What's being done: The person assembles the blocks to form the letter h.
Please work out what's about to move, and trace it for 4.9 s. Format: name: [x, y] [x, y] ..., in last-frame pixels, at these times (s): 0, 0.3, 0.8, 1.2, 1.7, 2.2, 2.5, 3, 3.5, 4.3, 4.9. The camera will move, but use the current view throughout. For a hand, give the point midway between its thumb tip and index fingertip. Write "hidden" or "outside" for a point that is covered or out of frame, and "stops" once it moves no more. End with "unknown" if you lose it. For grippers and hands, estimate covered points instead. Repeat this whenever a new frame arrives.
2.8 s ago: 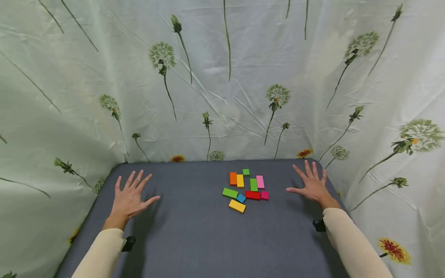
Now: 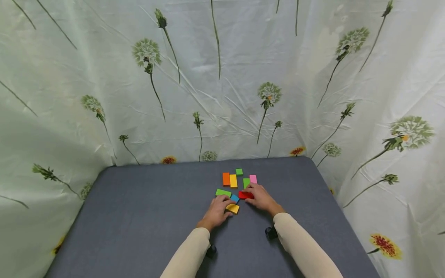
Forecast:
yellow rectangular block: [233, 208] [233, 208] [233, 208] [232, 209] [230, 210] [220, 210] [210, 211] [189, 211] [174, 219] [178, 229] [179, 231]
left hand: [233, 211] [232, 211] [233, 211] [233, 212] [230, 212] [221, 212] [209, 213] [188, 214] [176, 218] [179, 229] [180, 231]

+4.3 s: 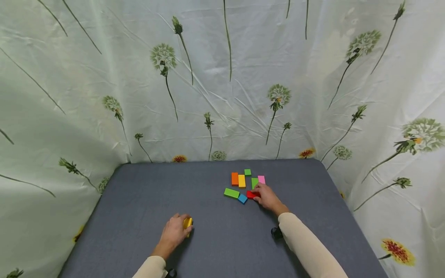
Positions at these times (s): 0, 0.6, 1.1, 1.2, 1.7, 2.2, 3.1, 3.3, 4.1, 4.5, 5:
left hand: [188, 225] [190, 227] [190, 226] [189, 227] [185, 233] stops

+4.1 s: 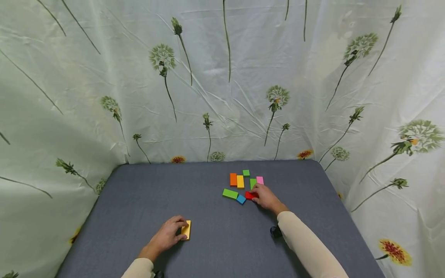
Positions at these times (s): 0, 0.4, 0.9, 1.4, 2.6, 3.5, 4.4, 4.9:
red rectangular block: [252, 196] [251, 196] [251, 198] [251, 199] [244, 195] [209, 198] [191, 207] [190, 209]
right hand: [249, 199] [249, 199] [246, 201] [249, 201] [241, 197] [205, 200] [185, 210] [186, 209]

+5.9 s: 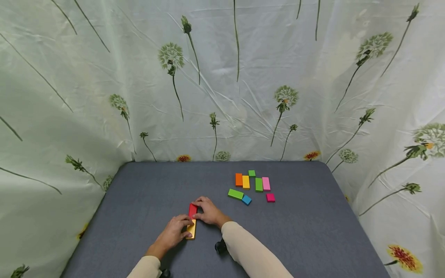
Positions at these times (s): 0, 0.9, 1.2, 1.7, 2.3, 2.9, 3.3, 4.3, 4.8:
green rectangular block: [236, 194] [236, 194] [235, 195] [236, 197] [235, 197] [234, 197] [227, 193] [197, 192] [196, 194]
right hand: [189, 212] [228, 196] [230, 197] [232, 199] [233, 199] [232, 198] [224, 195] [193, 194] [191, 195]

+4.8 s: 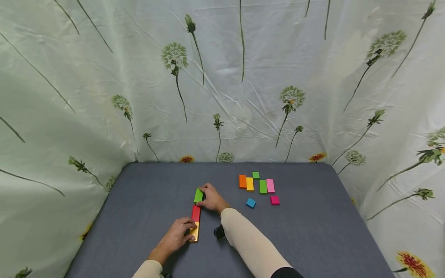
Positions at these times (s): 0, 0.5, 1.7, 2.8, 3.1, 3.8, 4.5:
green rectangular block: [263, 186] [263, 186] [263, 186] [263, 186] [263, 186] [263, 186] [255, 181]
right hand: [194, 197] [194, 198] [194, 197] [256, 184] [260, 187] [261, 188] [253, 183]

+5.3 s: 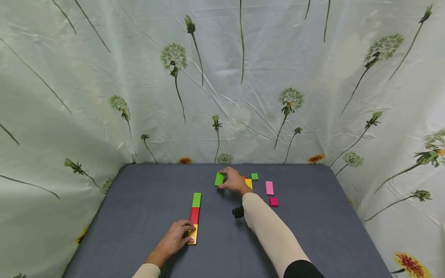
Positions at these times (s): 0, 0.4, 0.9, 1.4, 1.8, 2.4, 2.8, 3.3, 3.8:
green rectangular block: [219, 179] [206, 179] [200, 185] stops
right hand: [216, 180] [203, 181] [197, 186] [196, 188] [195, 187] [194, 187] [194, 187] [206, 182] [231, 181]

